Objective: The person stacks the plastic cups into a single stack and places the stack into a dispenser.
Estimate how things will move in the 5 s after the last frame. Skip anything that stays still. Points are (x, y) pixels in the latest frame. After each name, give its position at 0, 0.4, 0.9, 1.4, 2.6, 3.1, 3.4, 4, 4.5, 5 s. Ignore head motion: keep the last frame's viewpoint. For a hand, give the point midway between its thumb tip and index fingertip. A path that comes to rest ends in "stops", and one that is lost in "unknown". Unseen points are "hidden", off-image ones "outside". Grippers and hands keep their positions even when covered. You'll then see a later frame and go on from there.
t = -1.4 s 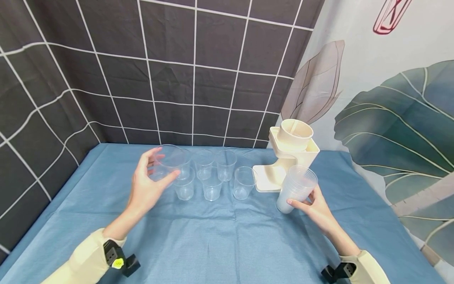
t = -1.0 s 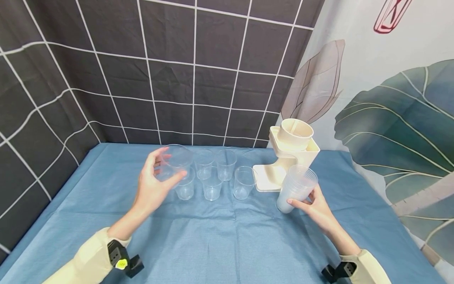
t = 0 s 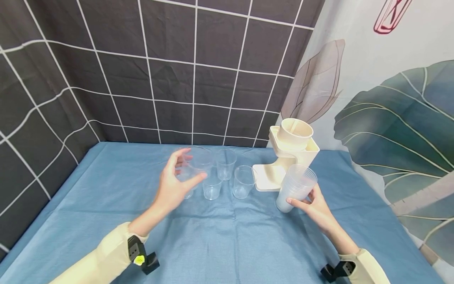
clear plastic cup: (196, 165) (204, 165) (212, 167) (224, 168) (246, 170) (254, 171) (259, 169) (266, 165) (274, 161) (281, 158)
left hand: (199, 162) (207, 162) (216, 164) (228, 165) (249, 167) (258, 169) (262, 168) (270, 164) (275, 162) (282, 157)

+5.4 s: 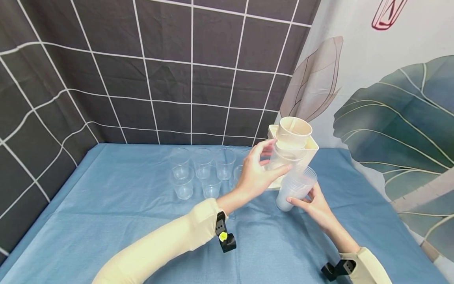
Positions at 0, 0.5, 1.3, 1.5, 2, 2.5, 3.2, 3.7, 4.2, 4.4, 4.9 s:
clear plastic cup: (285, 155) (293, 153) (300, 153) (301, 154) (302, 160) (303, 166) (301, 173) (301, 176) (300, 180) stops
left hand: (286, 153) (292, 152) (300, 150) (301, 151) (303, 155) (304, 161) (303, 167) (303, 169) stops

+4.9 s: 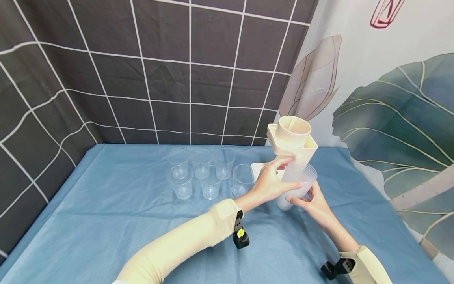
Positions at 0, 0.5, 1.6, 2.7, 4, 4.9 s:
left hand: (302, 170) (302, 170) (289, 172) (246, 170) (191, 170) (167, 149)

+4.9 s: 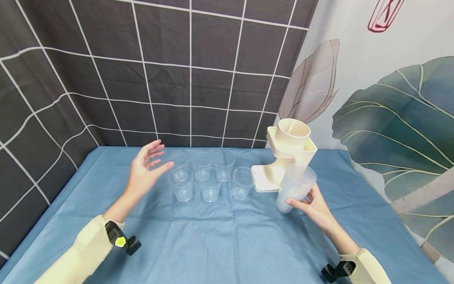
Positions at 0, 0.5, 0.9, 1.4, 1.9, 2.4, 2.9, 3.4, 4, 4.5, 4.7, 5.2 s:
clear plastic cup: (179, 166) (179, 166) (179, 166) (179, 166) (179, 166) (179, 166) (178, 163) (177, 162) (171, 155) (170, 151) (170, 149) (170, 146)
left hand: (168, 152) (167, 152) (169, 156) (174, 160) (178, 161) (178, 163) (176, 161) (174, 161) (169, 151) (169, 148) (170, 147) (169, 144)

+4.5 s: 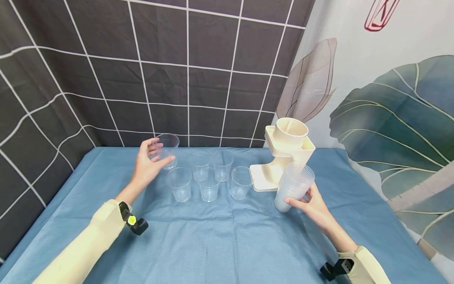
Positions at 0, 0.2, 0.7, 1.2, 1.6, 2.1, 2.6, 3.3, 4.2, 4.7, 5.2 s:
clear plastic cup: (168, 151) (168, 149) (168, 146) (172, 144) (179, 145) (188, 146) (199, 146) (216, 148) (235, 151) (248, 153) (259, 154)
left hand: (167, 148) (167, 147) (167, 144) (171, 142) (178, 143) (188, 144) (198, 145) (216, 147) (237, 150) (249, 151) (261, 152)

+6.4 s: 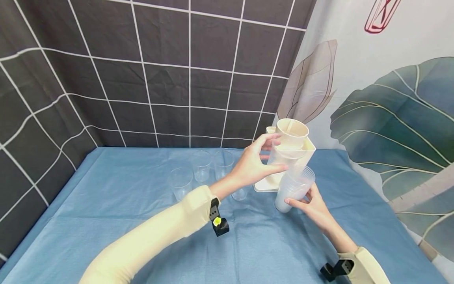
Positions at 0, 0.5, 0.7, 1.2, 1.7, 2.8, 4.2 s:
clear plastic cup: (285, 154) (292, 153) (296, 152) (302, 153) (306, 156) (303, 168) (299, 180)
left hand: (288, 150) (295, 148) (297, 148) (303, 149) (308, 152) (305, 160) (303, 169)

